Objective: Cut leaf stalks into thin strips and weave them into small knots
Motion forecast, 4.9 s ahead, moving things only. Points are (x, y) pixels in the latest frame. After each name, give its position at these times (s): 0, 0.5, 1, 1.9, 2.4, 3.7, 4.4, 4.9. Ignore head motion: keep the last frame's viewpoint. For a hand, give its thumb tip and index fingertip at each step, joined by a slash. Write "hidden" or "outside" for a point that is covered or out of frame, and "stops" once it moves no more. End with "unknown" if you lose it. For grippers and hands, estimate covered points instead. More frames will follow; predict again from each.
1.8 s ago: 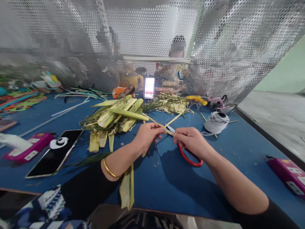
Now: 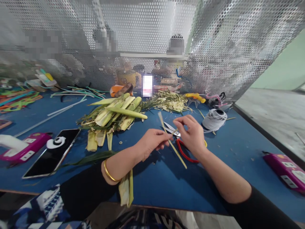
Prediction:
knot of thin leaf strips: (169, 138) (169, 136) (163, 124) (163, 125) (162, 128) (169, 139) (166, 134) (162, 127)
left hand: (173, 135)/(173, 141) (173, 136)/(174, 140) (168, 127)/(170, 126) (166, 125)/(167, 125) (167, 128)/(163, 132) (172, 141)/(173, 148) (170, 132)/(170, 138) (167, 128)/(168, 128)
right hand: (176, 121)/(175, 127) (169, 127)/(175, 135) (186, 116)/(184, 122) (170, 128)/(168, 131) (167, 136)/(171, 144) (167, 132)/(167, 137) (175, 125)/(174, 129) (172, 128)/(172, 133)

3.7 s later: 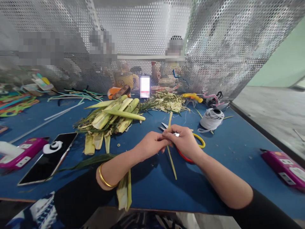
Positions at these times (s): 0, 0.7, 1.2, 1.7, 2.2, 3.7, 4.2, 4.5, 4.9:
knot of thin leaf strips: (167, 140) (164, 135) (160, 128) (167, 147) (155, 128) (162, 129) (160, 129) (165, 130) (165, 130)
left hand: (171, 142)/(172, 149) (168, 133)/(169, 139) (165, 129)/(166, 129) (172, 148)/(174, 153) (156, 125)/(160, 125) (167, 131)/(169, 131) (165, 132)/(164, 130) (170, 134)/(167, 133) (169, 135)/(167, 134)
right hand: (165, 133)/(165, 138) (173, 126)/(172, 130) (170, 129)/(170, 134) (167, 132)/(168, 138) (164, 135)/(164, 139) (167, 128)/(171, 135) (162, 142)/(159, 145) (169, 129)/(170, 134) (169, 128)/(169, 132)

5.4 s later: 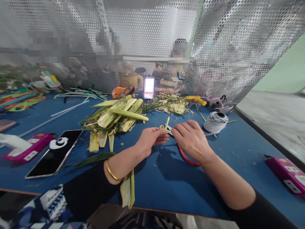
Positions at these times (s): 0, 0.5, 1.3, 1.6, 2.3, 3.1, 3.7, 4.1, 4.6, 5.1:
knot of thin leaf strips: (165, 129) (163, 127) (166, 130) (167, 130) (176, 144) (174, 142) (170, 138) (163, 130) (162, 128) (163, 126)
left hand: (167, 132)/(166, 134) (165, 128)/(165, 127) (168, 133)/(168, 132) (168, 132)/(168, 131) (175, 148)/(178, 150) (178, 145)/(177, 151) (174, 140)/(173, 145) (170, 132)/(168, 135) (165, 126)/(164, 132) (170, 127)/(168, 130)
right hand: (176, 132)/(174, 135) (173, 125)/(171, 128) (173, 129)/(174, 133) (173, 131)/(174, 136) (170, 133)/(174, 137) (180, 119)/(181, 124) (174, 128)/(177, 133) (162, 145)/(160, 146) (164, 138)/(164, 136) (164, 140)/(165, 149)

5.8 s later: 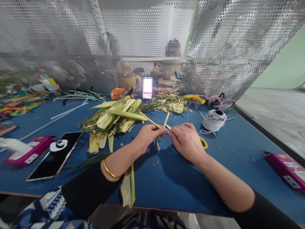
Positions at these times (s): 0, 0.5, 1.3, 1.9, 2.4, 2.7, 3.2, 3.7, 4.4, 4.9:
knot of thin leaf strips: (163, 128) (163, 130) (170, 138) (171, 145) (171, 140) (171, 138) (165, 132) (167, 133) (168, 133) (166, 131)
left hand: (169, 128)/(167, 131) (169, 127)/(166, 133) (175, 137)/(173, 143) (176, 146)/(177, 154) (174, 134)/(176, 144) (175, 138)/(172, 144) (168, 131)/(166, 136) (168, 127)/(169, 138) (170, 132)/(171, 139) (170, 136)/(169, 133)
right hand: (170, 132)/(171, 138) (171, 131)/(172, 140) (174, 125)/(174, 128) (169, 133)/(172, 138) (181, 120)/(181, 121) (170, 129)/(172, 136) (170, 134)/(175, 142) (174, 133)/(175, 140) (178, 127)/(176, 130) (168, 143)/(166, 148)

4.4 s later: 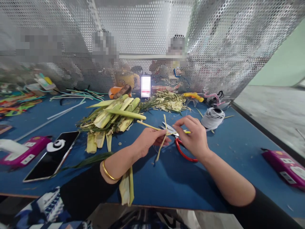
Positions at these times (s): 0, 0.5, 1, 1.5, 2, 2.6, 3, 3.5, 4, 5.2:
knot of thin leaf strips: (166, 132) (164, 129) (163, 126) (168, 128) (169, 131) (171, 120) (163, 125) (158, 125) (160, 129) (160, 130)
left hand: (169, 130)/(169, 137) (169, 134)/(168, 132) (166, 128)/(164, 126) (168, 134)/(169, 127) (171, 129)/(170, 133) (155, 120)/(160, 125) (163, 124)/(163, 125) (163, 125)/(163, 125) (163, 125)/(163, 131) unknown
right hand: (176, 125)/(174, 129) (166, 141)/(165, 146) (171, 126)/(169, 135) (171, 126)/(172, 129) (171, 126)/(172, 132) (183, 118)/(182, 119) (170, 126)/(170, 127) (170, 127)/(169, 129) (173, 128)/(169, 126) (162, 141)/(158, 141)

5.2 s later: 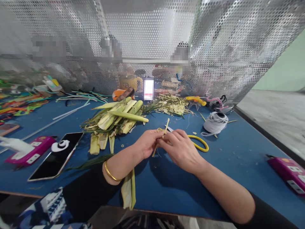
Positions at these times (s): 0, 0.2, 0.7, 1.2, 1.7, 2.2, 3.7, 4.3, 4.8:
knot of thin leaf strips: (163, 133) (166, 134) (168, 136) (160, 129) (171, 135) (165, 132) (174, 145) (174, 146) (171, 140)
right hand: (165, 144)/(160, 144) (162, 147)/(162, 150) (172, 133)/(173, 137) (173, 137)/(166, 130) (176, 131)/(178, 138) (173, 134)/(173, 135) (173, 133)/(175, 137) (174, 131)/(176, 136) (171, 132)/(176, 137)

